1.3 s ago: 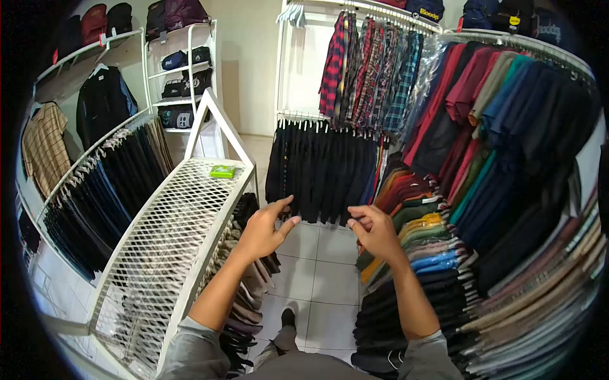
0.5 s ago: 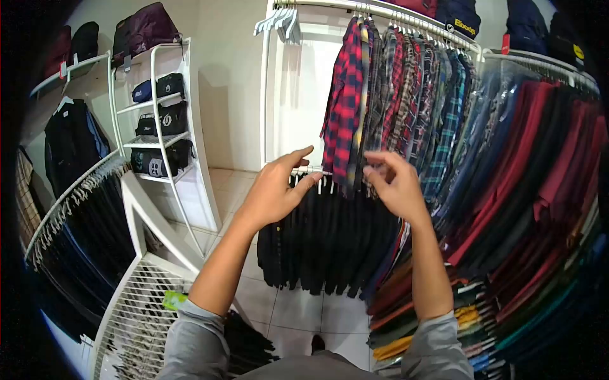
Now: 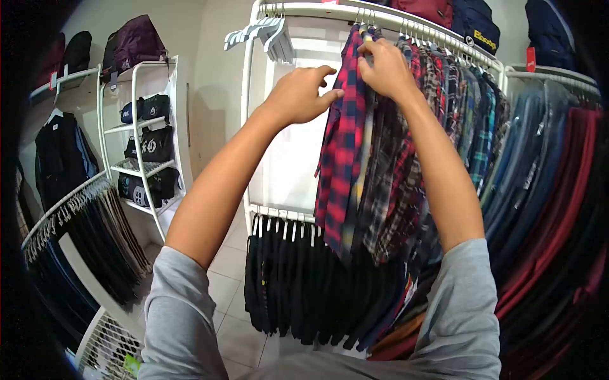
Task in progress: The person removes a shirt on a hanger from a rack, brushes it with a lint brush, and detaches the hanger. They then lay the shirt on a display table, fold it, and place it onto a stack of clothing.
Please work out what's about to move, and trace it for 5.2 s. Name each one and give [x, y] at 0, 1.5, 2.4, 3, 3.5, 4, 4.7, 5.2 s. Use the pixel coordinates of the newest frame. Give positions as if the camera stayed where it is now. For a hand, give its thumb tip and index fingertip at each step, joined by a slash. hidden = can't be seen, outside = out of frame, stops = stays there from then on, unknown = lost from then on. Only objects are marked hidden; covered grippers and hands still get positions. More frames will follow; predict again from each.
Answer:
red and navy plaid shirt: [341, 147] [354, 138] outside hidden hidden hidden hidden hidden
green lint brush: [132, 364] [132, 364] [132, 364] [138, 371] outside hidden hidden hidden
left hand: [343, 92]/[333, 71] [262, 101]/[241, 76] unknown
right hand: [362, 58]/[363, 49] [441, 52]/[447, 32] [299, 362]/[283, 344] outside unknown

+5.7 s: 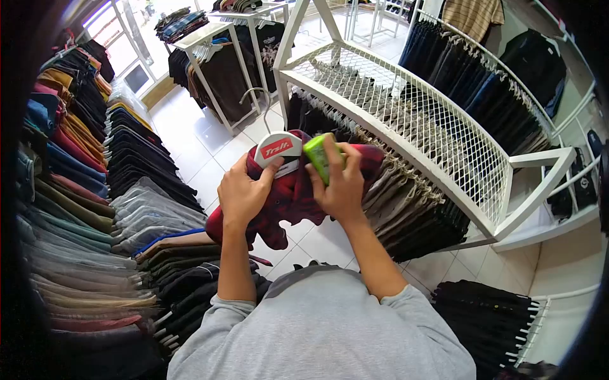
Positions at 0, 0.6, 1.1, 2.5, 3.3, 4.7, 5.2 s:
red and navy plaid shirt: [288, 197] [281, 190] [275, 186] [258, 192] [262, 198] [287, 211] [298, 172]
white hanger with red label: [278, 149] [249, 174] [241, 186] [268, 215] [258, 219] [273, 146] [251, 156]
green lint brush: [322, 157] [350, 158] [353, 154] [316, 155] [371, 164] [325, 185] [286, 199]
left hand: [278, 161]/[264, 157] [251, 182]/[246, 173] [240, 189]/[228, 186] [244, 201]/[245, 195] [235, 204]/[235, 197] [263, 146]/[258, 121] [257, 152]/[267, 169]
right hand: [316, 166]/[335, 134] [348, 159]/[362, 145] [352, 158]/[367, 141] [318, 167]/[324, 139] [365, 166]/[374, 154] [311, 218]/[307, 185] [274, 214]/[286, 180]

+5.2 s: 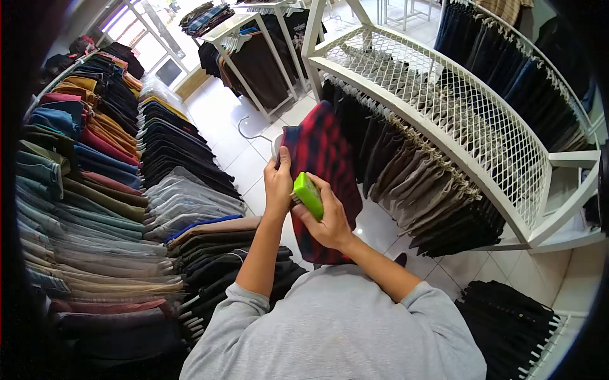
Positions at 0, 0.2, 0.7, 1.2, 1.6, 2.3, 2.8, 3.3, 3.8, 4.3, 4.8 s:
red and navy plaid shirt: [325, 163] [304, 214] [275, 216] [295, 207] [312, 203] [271, 192] [287, 187] [332, 234] [408, 248] [405, 277] [396, 216]
white hanger with red label: [277, 147] [267, 152] [256, 184] [271, 192] [289, 200] [282, 215] [290, 216] [304, 200] [371, 182] [411, 207] [392, 143]
green lint brush: [307, 195] [297, 158] [282, 175] [306, 167] [313, 165] [375, 133] [394, 148] [446, 189] [360, 272] [490, 269] [521, 177]
left hand: [282, 143]/[294, 160] [269, 153]/[282, 165] [262, 189]/[269, 182] [287, 205]/[284, 187] [282, 215]/[291, 186] [271, 217]/[284, 204] [280, 213]/[294, 203] [309, 218]/[310, 196] [393, 191]/[394, 174] [428, 227]/[426, 208] [404, 158]/[404, 150]
right hand: [298, 207]/[312, 173] [294, 172]/[307, 137] [280, 191]/[290, 152] [303, 182]/[317, 144] [316, 176]/[327, 138] [370, 135]/[384, 119] [389, 149]/[405, 132] [437, 187]/[461, 170] [359, 271]/[372, 250] [471, 258]/[511, 235] [515, 179]/[533, 174]

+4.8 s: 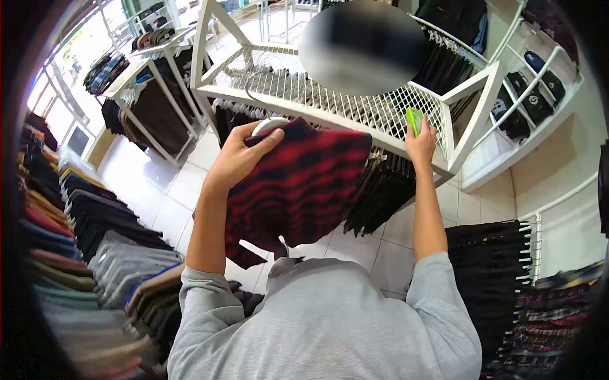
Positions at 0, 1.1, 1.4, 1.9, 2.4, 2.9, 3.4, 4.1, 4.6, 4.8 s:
red and navy plaid shirt: [297, 185] [187, 144] [157, 171] [154, 153] [220, 123] [262, 53] [309, 78] [311, 86] stops
white hanger with red label: [270, 125] [163, 107] [132, 126] [141, 110] [236, 77] outside [334, 18] [335, 42] [333, 46] [334, 51]
left hand: [283, 132]/[284, 130] [183, 117]/[173, 125] [137, 149]/[130, 146] [130, 124]/[126, 121] [187, 114]/[177, 109] [233, 27]/[213, 26] [302, 21]/[290, 24] [303, 39]/[291, 44] stops
right hand: [409, 126]/[426, 115] [191, 149]/[196, 141] [160, 173]/[162, 148] [189, 119]/[187, 96] [286, 106]/[300, 98] [351, 39]/[372, 36] [359, 35]/[371, 41] [333, 45]/[338, 38] [333, 50]/[334, 45] [332, 47]/[335, 52]

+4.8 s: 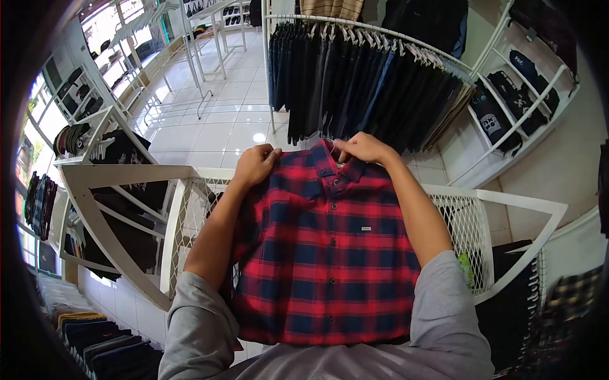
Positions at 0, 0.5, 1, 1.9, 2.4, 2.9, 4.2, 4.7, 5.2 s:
red and navy plaid shirt: [328, 247] [328, 245] [327, 248] [324, 255] [317, 251] [316, 261] [312, 268] [310, 286] [309, 301]
left hand: [279, 150]/[271, 158] [278, 148]/[270, 156] [278, 149]/[270, 159] [245, 176]/[234, 174] [232, 158]/[221, 160] [287, 220]/[271, 214] [300, 258]/[279, 271] [299, 276]/[277, 272] [303, 304]/[283, 312]
right hand: [336, 152]/[338, 152] [338, 123]/[334, 120] [326, 147]/[332, 155] [419, 209]/[431, 205] [429, 182]/[435, 183] [346, 215]/[361, 213] [319, 228]/[331, 232] [317, 249]/[336, 245] [317, 266]/[329, 263]

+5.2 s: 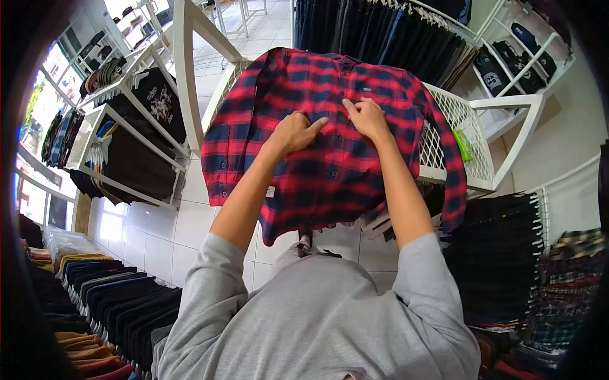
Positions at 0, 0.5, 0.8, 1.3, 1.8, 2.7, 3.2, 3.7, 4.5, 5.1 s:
red and navy plaid shirt: [331, 138] [325, 139] [322, 147] [326, 162] [334, 158] [320, 137] [333, 136] [340, 144] [314, 176] [278, 169]
white hanger with red label: hidden hidden hidden hidden hidden [294, 169] [292, 178] [353, 264] [258, 236] [169, 212]
left hand: [328, 119]/[308, 143] [291, 220]/[257, 205] [279, 222]/[273, 231] [282, 224]/[267, 222] [298, 202]/[282, 176] [272, 167]/[280, 150] [254, 189]/[275, 155] [286, 152]/[281, 138] [253, 267]/[250, 258] [153, 237]/[156, 226]
right hand: [339, 105]/[347, 117] [352, 195]/[357, 186] [303, 244]/[308, 209] [362, 216]/[363, 202] [363, 155]/[366, 141] [340, 125]/[344, 105] [292, 170]/[306, 177] [359, 276]/[373, 272] [293, 236]/[302, 222] [273, 248]/[268, 234]

